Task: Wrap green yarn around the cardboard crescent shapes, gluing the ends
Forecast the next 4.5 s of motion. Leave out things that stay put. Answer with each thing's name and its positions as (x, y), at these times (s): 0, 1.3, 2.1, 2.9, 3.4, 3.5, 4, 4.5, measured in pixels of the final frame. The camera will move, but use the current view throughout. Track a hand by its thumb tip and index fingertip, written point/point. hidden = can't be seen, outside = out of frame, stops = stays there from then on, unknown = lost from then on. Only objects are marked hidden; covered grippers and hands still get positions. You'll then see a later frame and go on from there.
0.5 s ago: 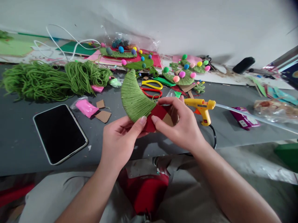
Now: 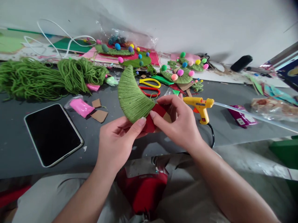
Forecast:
cardboard crescent partly wrapped in green yarn: (143, 110) (143, 110) (91, 99) (90, 102) (92, 102) (93, 102) (105, 106) (110, 103)
loose green yarn strand: hidden hidden (158, 107) (155, 111) (158, 106) (158, 106) (161, 107) (174, 113)
left hand: (146, 120)/(145, 117) (146, 121)/(145, 117) (97, 109)/(86, 108) (94, 110)/(84, 108) (95, 109)/(87, 108) (95, 109)/(88, 107) (101, 115)/(98, 111) (108, 113)/(102, 107)
right hand: (154, 114)/(158, 105) (152, 115)/(159, 105) (171, 103)/(168, 99) (153, 101)/(152, 102) (164, 96)/(160, 94) (164, 95)/(161, 93) (162, 98)/(159, 95) (179, 107)/(175, 100)

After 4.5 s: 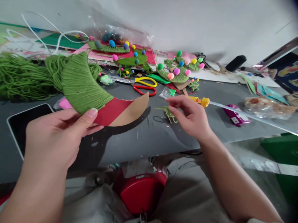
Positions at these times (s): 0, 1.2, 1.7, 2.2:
cardboard crescent partly wrapped in green yarn: (102, 103) (109, 103) (105, 102) (102, 102)
loose green yarn strand: (169, 113) (171, 117) (177, 122) (203, 96)
left hand: (100, 114)/(93, 107) (108, 113)/(103, 110) (102, 113)/(97, 112) (101, 112)/(94, 114)
right hand: (174, 106)/(170, 99) (177, 103)/(175, 115) (197, 77)/(181, 108) (163, 86)/(182, 97)

